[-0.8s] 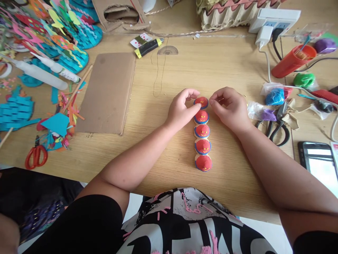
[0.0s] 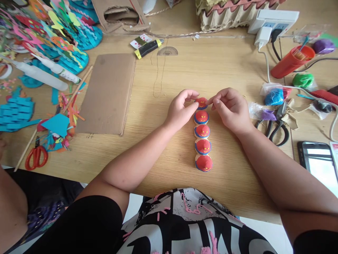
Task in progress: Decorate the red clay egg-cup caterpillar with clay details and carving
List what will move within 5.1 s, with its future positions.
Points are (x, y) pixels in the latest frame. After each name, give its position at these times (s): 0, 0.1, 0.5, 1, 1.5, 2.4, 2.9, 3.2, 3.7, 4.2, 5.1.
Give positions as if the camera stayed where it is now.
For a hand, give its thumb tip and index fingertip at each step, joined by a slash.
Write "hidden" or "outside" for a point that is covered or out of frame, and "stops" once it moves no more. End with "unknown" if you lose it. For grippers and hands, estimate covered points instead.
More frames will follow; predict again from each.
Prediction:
left hand: (196, 103)/(198, 96) (197, 103)/(199, 96) (196, 105)/(198, 96) (194, 104)/(197, 96) (200, 109)/(201, 97) (203, 107)/(202, 98) (199, 105)/(200, 94) (193, 101)/(195, 91) stops
right hand: (212, 100)/(214, 103) (212, 101)/(215, 104) (211, 99)/(215, 102) (221, 91)/(219, 105) (218, 94)/(218, 102) (212, 105)/(211, 110) (219, 93)/(218, 98) (229, 83)/(227, 99) (219, 89)/(221, 98) (232, 78)/(232, 98) (287, 44)/(282, 72)

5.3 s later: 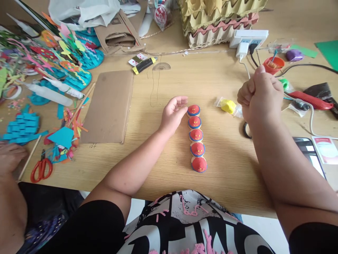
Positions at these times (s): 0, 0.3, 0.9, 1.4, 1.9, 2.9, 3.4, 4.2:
right hand: (261, 52)/(256, 90) (218, 116)/(233, 117) (225, 123)/(225, 128) (226, 134)/(218, 127) (228, 137)/(221, 128) (225, 142)/(223, 131) (222, 139)/(220, 132) (202, 114)/(206, 124)

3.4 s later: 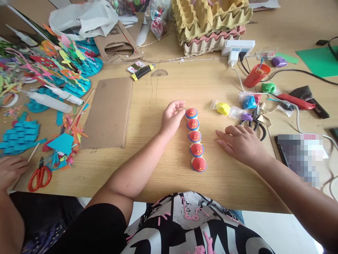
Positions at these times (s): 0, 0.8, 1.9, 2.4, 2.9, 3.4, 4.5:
small clear bag of purple clay: (243, 116) (243, 116) (243, 116) (250, 113) (234, 120) (217, 107) (211, 116)
left hand: (184, 110)/(184, 103) (184, 105)/(181, 99) (180, 104)/(180, 99) (180, 104)/(179, 99) (180, 103)/(179, 99) (191, 109)/(192, 110) (197, 116)/(196, 117)
right hand: (219, 139)/(217, 133) (200, 116)/(203, 125) (245, 124)/(244, 123) (248, 117)/(247, 118) (239, 119)/(235, 123) (211, 114)/(221, 102) (210, 122)/(207, 106)

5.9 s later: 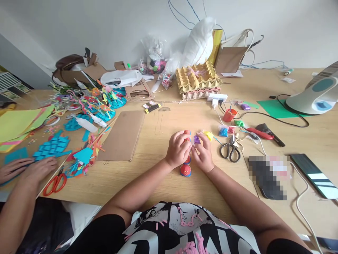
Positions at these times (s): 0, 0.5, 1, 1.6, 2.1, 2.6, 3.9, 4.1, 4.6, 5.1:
small clear bag of purple clay: (195, 140) (190, 140) (189, 148) (193, 147) (193, 147) (189, 144) stops
left hand: (189, 145)/(191, 145) (186, 145)/(187, 146) (182, 143)/(184, 147) (186, 149)/(188, 149) (186, 151)/(187, 152) (184, 144)/(185, 146) (186, 145)/(187, 145) (187, 147)/(186, 144) stops
right hand: (193, 148)/(191, 148) (193, 148)/(192, 151) (183, 154)/(186, 140) (186, 152)/(189, 139) (194, 145)/(194, 141) (192, 146)/(193, 142) (191, 147)/(192, 144) (191, 146)/(192, 142) (190, 147)/(193, 148) (190, 147)/(192, 147)

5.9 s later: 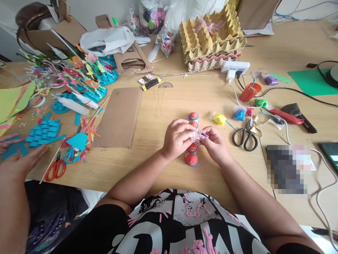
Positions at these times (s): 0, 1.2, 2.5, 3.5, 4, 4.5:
red clay egg-cup caterpillar: (193, 141) (193, 141) (193, 141) (193, 127) stops
small clear bag of purple clay: (199, 135) (223, 129) stops
left hand: (196, 136)/(196, 136) (182, 124)/(199, 133) (195, 131)/(199, 130) (183, 122)/(184, 117) (181, 118)/(184, 116) (189, 126)/(188, 120)
right hand: (199, 136)/(202, 135) (193, 138)/(198, 126) (207, 128)/(203, 133) (202, 127)/(201, 134) (204, 126)/(200, 128) (205, 125)/(203, 132)

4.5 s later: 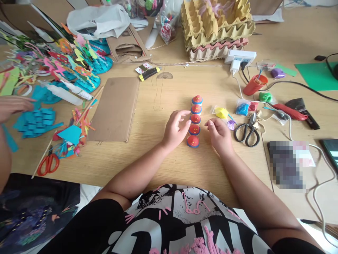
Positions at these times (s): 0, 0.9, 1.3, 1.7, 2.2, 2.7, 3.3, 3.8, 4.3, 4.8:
left hand: (190, 119)/(189, 114) (184, 120)/(186, 114) (184, 121)/(186, 114) (185, 122)/(186, 115) (185, 122)/(187, 115) (185, 123)/(187, 114) (187, 123)/(188, 114) (185, 120)/(185, 112) (202, 133)/(200, 128) (199, 130)/(200, 129)
right hand: (207, 119)/(205, 126) (211, 120)/(208, 127) (210, 120)/(207, 127) (210, 120)/(208, 127) (211, 120)/(209, 127) (208, 125)/(206, 129) (207, 126)/(203, 128) (211, 120)/(208, 127) (201, 129)/(201, 135) (202, 129)/(200, 132)

